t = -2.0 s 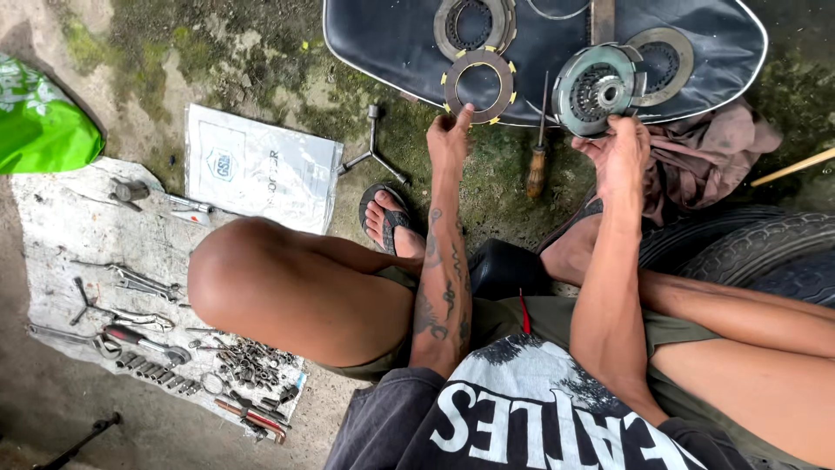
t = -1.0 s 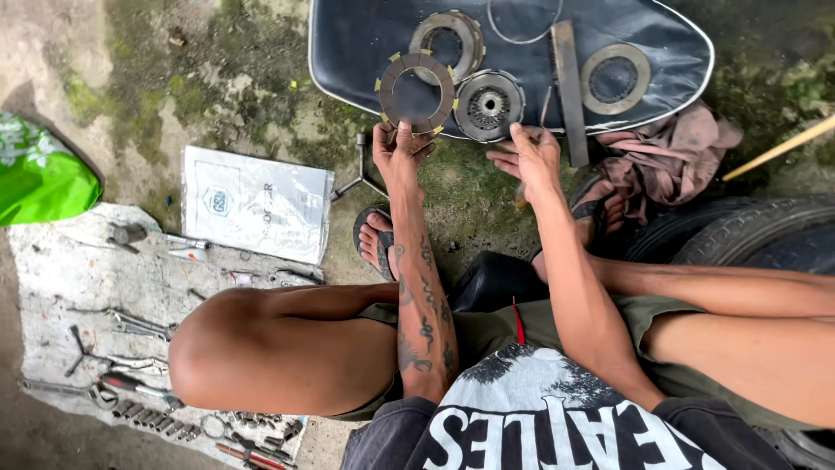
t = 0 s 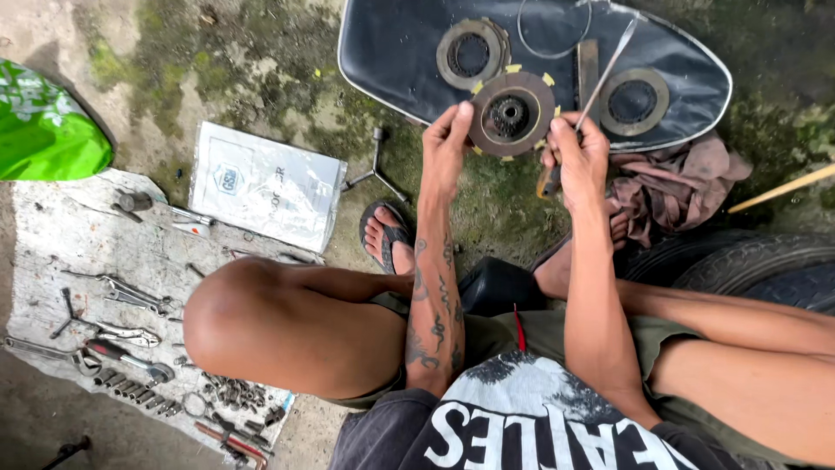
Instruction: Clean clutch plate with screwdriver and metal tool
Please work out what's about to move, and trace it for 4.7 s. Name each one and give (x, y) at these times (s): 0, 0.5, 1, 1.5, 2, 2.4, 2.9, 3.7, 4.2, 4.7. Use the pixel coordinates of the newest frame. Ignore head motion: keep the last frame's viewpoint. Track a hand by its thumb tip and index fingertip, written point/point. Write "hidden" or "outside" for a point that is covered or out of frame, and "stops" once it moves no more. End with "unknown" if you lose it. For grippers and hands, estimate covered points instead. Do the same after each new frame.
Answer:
brown clutch friction plate with yellow tabs: (511, 114) (520, 117) (516, 117) (529, 102) (528, 95) (525, 100) (523, 102) (489, 112) (491, 107) (515, 98)
flat screwdriver with yellow-black handle: (587, 108) (616, 107) (597, 103) (617, 103) (613, 107) (608, 108) (599, 110) (558, 119) (617, 102) (592, 114)
left hand: (468, 107)/(482, 106) (490, 96)/(502, 90) (489, 105)/(505, 99) (488, 95)/(502, 93) (480, 99)/(490, 93) (487, 100)/(496, 93) (488, 97)/(499, 99) (449, 88)/(509, 68) (421, 89)/(506, 61) (488, 92)/(485, 80)
right hand: (556, 121)/(553, 122) (566, 124)/(566, 118) (561, 118)/(561, 113) (571, 108)/(575, 110) (574, 111)/(575, 109) (568, 116)/(570, 111) (563, 122)/(564, 121) (535, 128)/(519, 128) (614, 97)/(584, 90) (552, 112)/(553, 113)

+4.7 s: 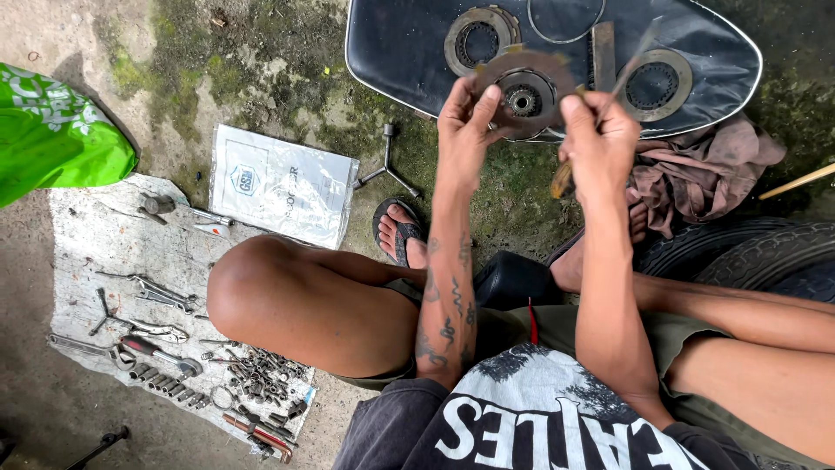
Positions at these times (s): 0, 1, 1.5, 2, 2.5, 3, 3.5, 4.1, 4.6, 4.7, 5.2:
brown clutch friction plate with yellow tabs: (524, 94) (522, 79) (521, 83) (523, 84) (516, 91) (516, 84) (516, 78) (511, 81) (513, 77) (514, 77) (518, 71)
flat screwdriver with yellow-black handle: (603, 111) (528, 170) (527, 181) (528, 184) (521, 182) (518, 184) (512, 181) (515, 179) (512, 181) (511, 176) (517, 171)
left hand: (495, 90)/(493, 76) (478, 90)/(486, 67) (477, 91)/(486, 68) (481, 92)/(487, 73) (479, 98)/(484, 81) (479, 99)/(481, 76) (479, 100)/(478, 83) (473, 95)/(484, 80) (477, 97)/(484, 81) (478, 98)/(484, 82) (481, 100)/(481, 87)
right hand: (563, 106)/(564, 108) (513, 132)/(503, 103) (507, 139)/(503, 109) (507, 139)/(503, 108) (502, 139)/(497, 109) (500, 136)/(495, 108) (497, 131)/(492, 103) (500, 134)/(493, 109) (494, 126)/(487, 98) (494, 124)/(489, 97) (500, 120)/(486, 97)

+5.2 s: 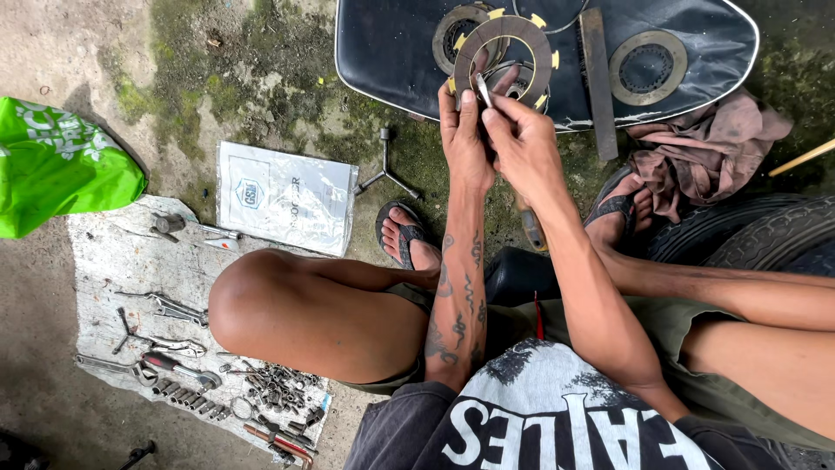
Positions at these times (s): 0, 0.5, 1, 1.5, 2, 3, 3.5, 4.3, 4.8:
brown clutch friction plate with yellow tabs: (504, 64) (513, 94) (488, 66) (481, 61) (488, 74) (496, 80) (500, 76) (534, 95) (505, 81)
flat screwdriver with yellow-black handle: (509, 163) (535, 151) (534, 164) (549, 132) (509, 154) (516, 169) (515, 163) (548, 149) (549, 142)
left hand: (469, 95)/(468, 83) (476, 95)/(484, 98) (461, 95)/(459, 90) (459, 97)/(448, 81) (458, 95)/(450, 74) (462, 96)/(458, 78) (465, 96)/(461, 78) (499, 115)/(492, 106) (474, 99)/(479, 93)
right hand: (488, 114)/(473, 92) (503, 123)/(495, 127) (545, 135)/(525, 151) (538, 106)/(539, 69) (499, 133)/(496, 94) (492, 139)/(484, 108) (494, 132)/(486, 101) (517, 127)/(513, 120) (555, 105)/(523, 93)

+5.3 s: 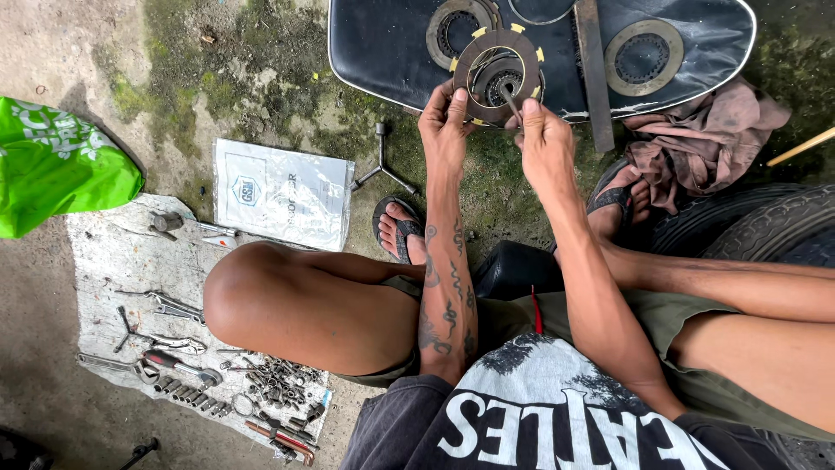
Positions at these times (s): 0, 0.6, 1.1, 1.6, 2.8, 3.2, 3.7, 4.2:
brown clutch friction plate with yellow tabs: (497, 77) (496, 75) (495, 75) (495, 75) (510, 69) (497, 59) (505, 78) (503, 73)
flat screwdriver with yellow-black handle: (532, 149) (518, 159) (515, 159) (515, 160) (510, 167) (533, 152) (548, 145) (522, 163)
left hand: (462, 91)/(466, 83) (464, 93)/(464, 86) (462, 93)/(462, 81) (464, 94)/(463, 83) (480, 97)/(476, 94) (472, 94)/(464, 87) stops
right hand: (532, 102)/(507, 131) (502, 120)/(495, 119) (495, 123)/(495, 139) (496, 124)/(496, 141) (501, 118)/(493, 134) (536, 99)/(526, 108) (529, 102)/(526, 114) (498, 121)/(496, 140)

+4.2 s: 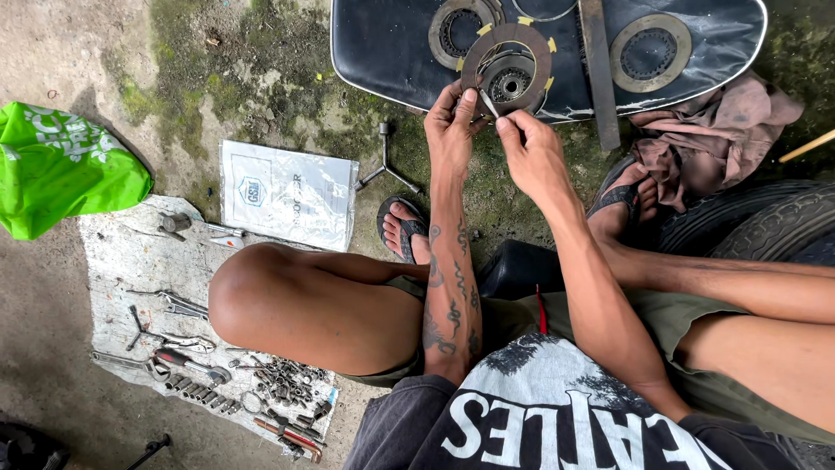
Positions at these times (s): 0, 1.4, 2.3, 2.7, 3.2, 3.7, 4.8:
brown clutch friction plate with yellow tabs: (506, 70) (509, 91) (511, 86) (509, 86) (508, 82) (483, 65) (509, 78)
flat screwdriver with yellow-black handle: (526, 162) (527, 163) (530, 165) (529, 166) (530, 164) (549, 123) (573, 102)
left hand: (473, 93)/(478, 81) (473, 95)/(480, 85) (475, 96)/(477, 87) (475, 96)/(478, 88) (472, 93)/(475, 84) (453, 92)/(454, 86) (476, 95)/(479, 95)
right hand: (501, 120)/(499, 138) (504, 126)/(504, 144) (501, 122)/(510, 144) (499, 121)/(508, 146) (497, 121)/(505, 143) (560, 118)/(548, 118) (556, 91)/(550, 93)

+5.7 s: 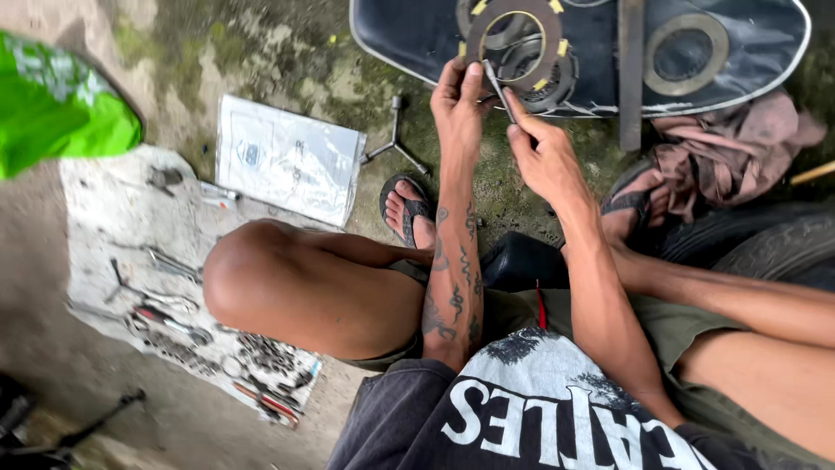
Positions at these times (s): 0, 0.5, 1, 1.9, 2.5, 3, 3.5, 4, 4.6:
brown clutch friction plate with yellow tabs: (514, 42) (565, 93) (612, 138) (615, 129) (494, 94) (466, 107) (489, 138) (468, 158) (447, 186)
flat screwdriver with yellow-black handle: (519, 137) (531, 144) (573, 149) (603, 139) (555, 188) (658, 269) (658, 269) (658, 269) hidden
thin metal tool: (172, 273) (172, 273) (172, 273) (172, 273) (172, 273) (172, 273) outside (537, 45) (508, 196)
left hand: (479, 68)/(484, 71) (528, 107)/(531, 106) (587, 132)/(587, 131) (588, 132)/(591, 129) (480, 111)/(478, 108) (458, 135)/(455, 136) (476, 170)/(471, 168) (459, 193)/(456, 190) (432, 201)/(433, 200)
right hand: (514, 131)/(506, 92) (551, 164)/(550, 135) (583, 186)/(578, 174) (611, 186)/(605, 179) (548, 175)/(546, 172) (520, 70)/(519, 70) (548, 36)/(550, 30) (521, 82)/(532, 79) (512, 229)/(510, 231)

